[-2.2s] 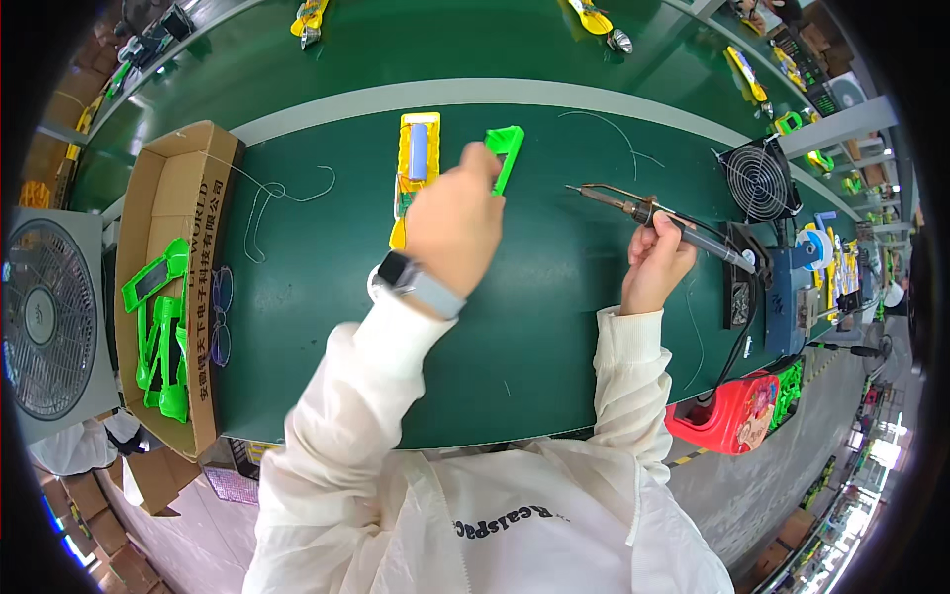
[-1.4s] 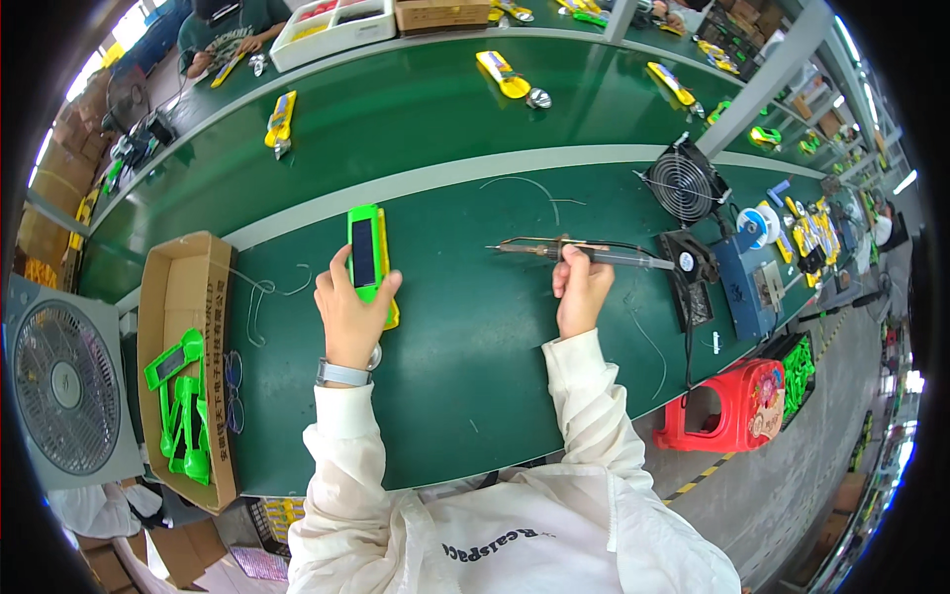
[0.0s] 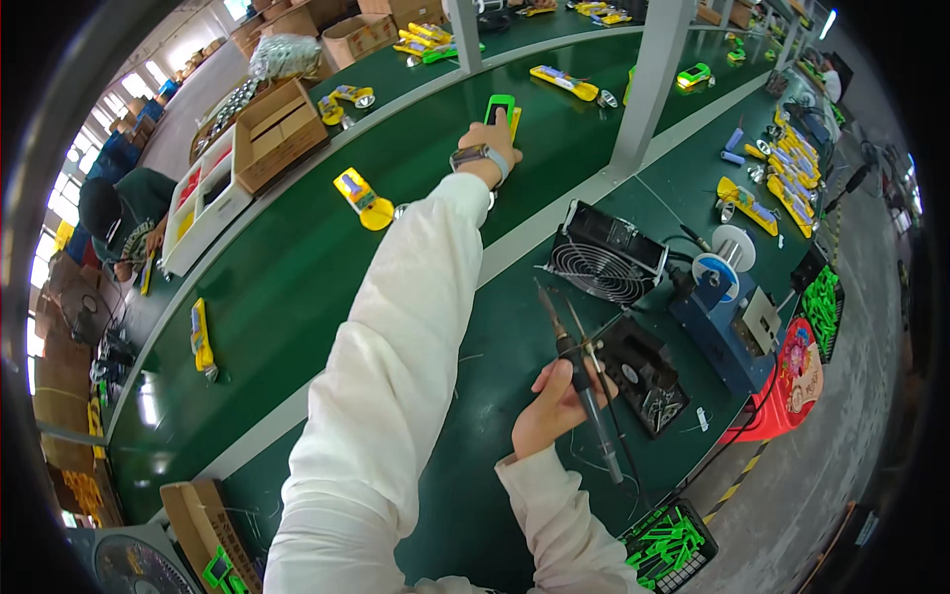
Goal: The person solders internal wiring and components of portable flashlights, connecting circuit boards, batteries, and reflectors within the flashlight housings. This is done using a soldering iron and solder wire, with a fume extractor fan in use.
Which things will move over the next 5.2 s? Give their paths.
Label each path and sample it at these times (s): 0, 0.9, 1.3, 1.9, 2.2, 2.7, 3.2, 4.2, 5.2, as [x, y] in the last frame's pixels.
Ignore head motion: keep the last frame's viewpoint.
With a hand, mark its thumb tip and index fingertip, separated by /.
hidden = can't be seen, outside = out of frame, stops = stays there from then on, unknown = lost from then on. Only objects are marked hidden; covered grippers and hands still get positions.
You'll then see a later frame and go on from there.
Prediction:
soldering iron: [576, 368] [554, 370] [556, 366] [570, 344] [565, 332] [560, 342] [560, 349] [557, 366] [545, 377]
yellow flashlight housing with battery and reflector: [512, 128] [491, 153] [491, 153] [491, 153] [491, 153] [491, 153] [491, 153] hidden hidden
yellow flashlight housing with battery and reflector: [364, 199] [364, 199] [366, 218] [295, 490] [335, 492] stops
green flashlight housing half with solar panel: [221, 570] [221, 570] [221, 570] [221, 570] [221, 570] [221, 556] outside [369, 532] [369, 532]
left hand: [518, 156]/[495, 111] [383, 167]/[344, 132] [374, 196]/[330, 161] [294, 511]/[272, 456] [342, 504]/[319, 472] [205, 551]/[202, 538] outside/[208, 585] [416, 586]/[427, 584] [362, 370]/[362, 362]
right hand: [560, 362]/[581, 366] [529, 369]/[557, 366] [527, 362]/[556, 358] [542, 336]/[566, 333] [538, 322]/[545, 321] [530, 330]/[539, 334] [528, 339]/[544, 336] [525, 358]/[564, 346] [508, 366]/[538, 356]

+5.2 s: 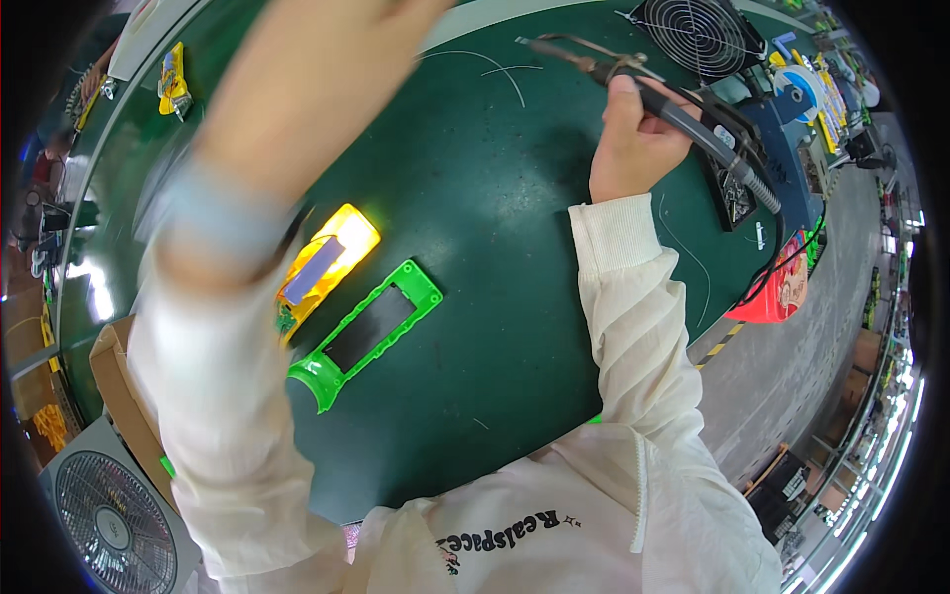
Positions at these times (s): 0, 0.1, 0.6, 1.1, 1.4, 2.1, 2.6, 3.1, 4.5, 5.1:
soldering iron: [653, 101] [627, 105] [619, 95] [617, 97] [618, 97] [601, 116] [594, 185] [579, 248] [500, 305] [492, 306]
left hand: [427, 3]/[420, 7] [249, 160]/[270, 140] [226, 444]/[223, 427] [233, 435]/[232, 418] [234, 430]/[235, 414] [284, 383]/[260, 371] [253, 381]/[240, 376] [332, 333]/[314, 323] [369, 311]/[365, 309] [371, 312]/[365, 309]
right hand: [612, 72]/[642, 78] [582, 80]/[616, 83] [565, 78]/[598, 79] [572, 80]/[603, 82] [572, 80]/[604, 81] [592, 110]/[604, 112] [598, 192]/[610, 180] [582, 245]/[596, 229] [486, 313]/[534, 299] [478, 317]/[528, 300]

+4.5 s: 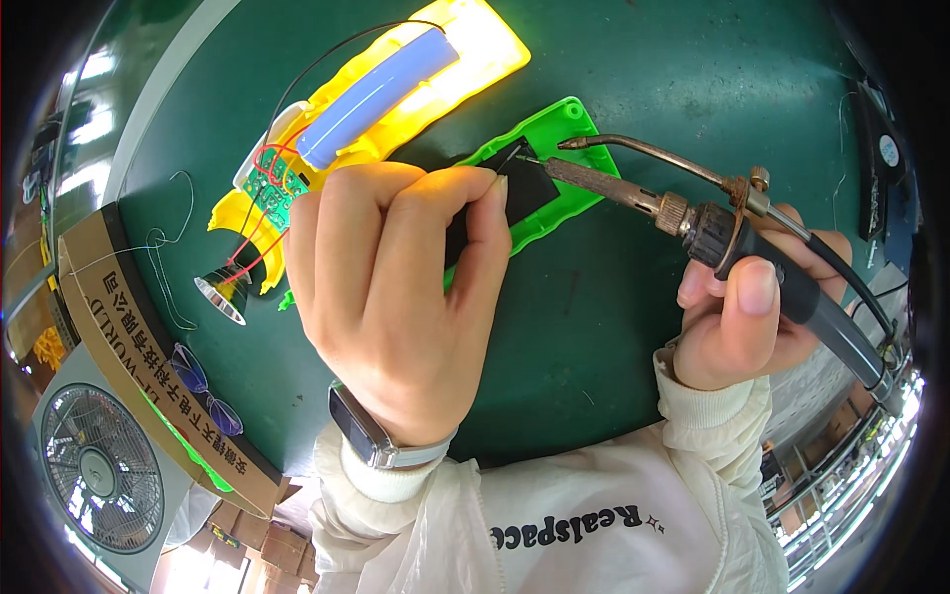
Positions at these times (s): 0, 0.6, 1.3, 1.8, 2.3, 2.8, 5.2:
right hand: [756, 267]/[759, 251] [751, 273]/[751, 249] [754, 276]/[750, 244] [759, 264]/[735, 267] [756, 264]/[734, 260] [763, 263]/[735, 261] [771, 276]/[753, 263]

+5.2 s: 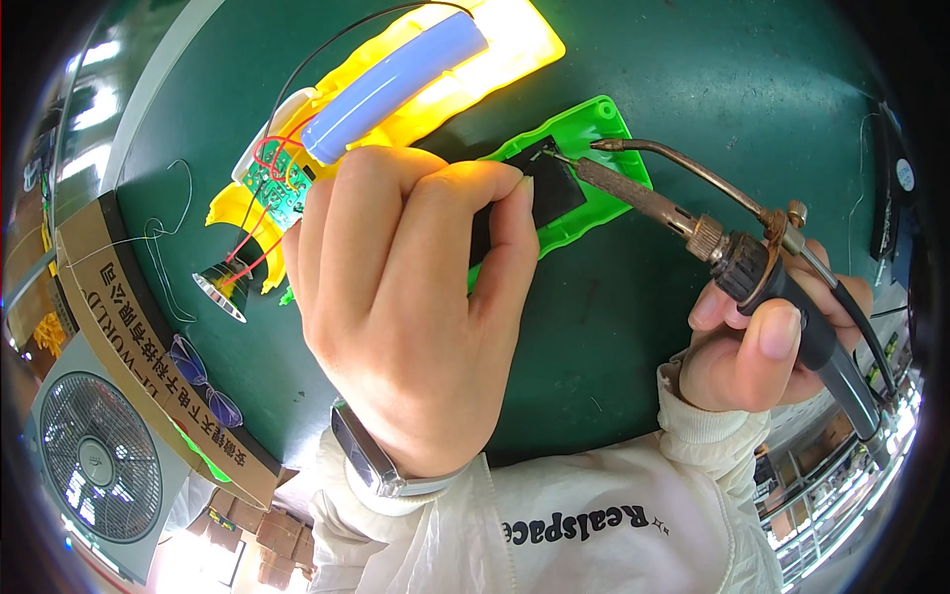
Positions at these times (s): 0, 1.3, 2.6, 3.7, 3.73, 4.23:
soldering iron: [750, 272] [831, 243] [816, 226] [801, 230] [801, 230] [808, 205]
yellow flashlight housing with battery and reflector: [377, 113] [369, 120] [329, 220] [315, 224] stops
green flashlight housing half with solar panel: [545, 186] [545, 186] [428, 134] stops
right hand: [795, 308]/[772, 284] [862, 293]/[819, 267] [850, 258]/[822, 228] [841, 265]/[817, 211] [841, 265]/[817, 212] [856, 241]/[824, 189]

